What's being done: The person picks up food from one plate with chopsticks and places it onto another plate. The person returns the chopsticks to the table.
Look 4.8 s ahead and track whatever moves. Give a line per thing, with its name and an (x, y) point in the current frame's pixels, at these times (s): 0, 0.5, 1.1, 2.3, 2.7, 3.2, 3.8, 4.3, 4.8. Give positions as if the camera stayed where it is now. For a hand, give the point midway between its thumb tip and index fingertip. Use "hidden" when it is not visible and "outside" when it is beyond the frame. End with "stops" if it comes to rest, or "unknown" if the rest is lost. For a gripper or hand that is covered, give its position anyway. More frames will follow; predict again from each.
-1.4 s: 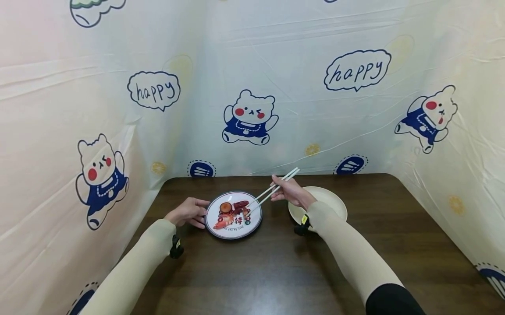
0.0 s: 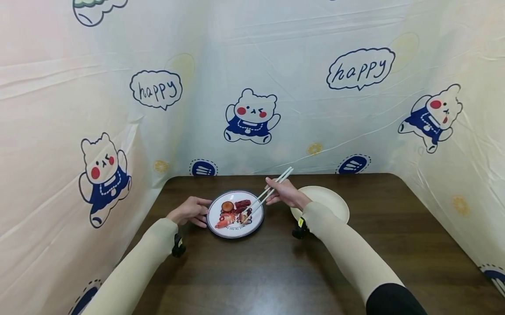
pair of pale green chopsticks: (268, 190) (265, 191) (263, 191) (270, 189) (274, 189) (283, 189) (294, 188) (295, 190) (290, 205)
right hand: (259, 184) (255, 185) (254, 186) (261, 182) (266, 181) (275, 180) (286, 179) (283, 184) (273, 206)

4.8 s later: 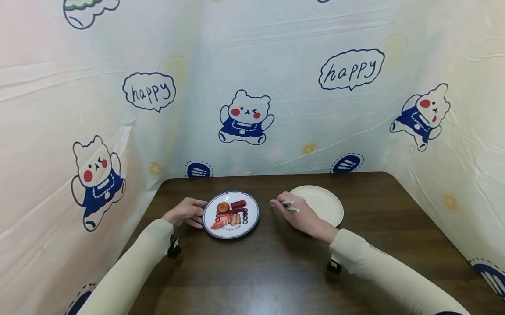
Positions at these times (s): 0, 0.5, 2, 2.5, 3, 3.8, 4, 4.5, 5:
pair of pale green chopsticks: (285, 205) (280, 219) (273, 238) (274, 237) (275, 239) (275, 239) (275, 239) (276, 234) (274, 234)
right hand: (268, 206) (262, 219) (264, 240) (265, 241) (267, 242) (266, 241) (266, 241) (266, 235) (265, 235)

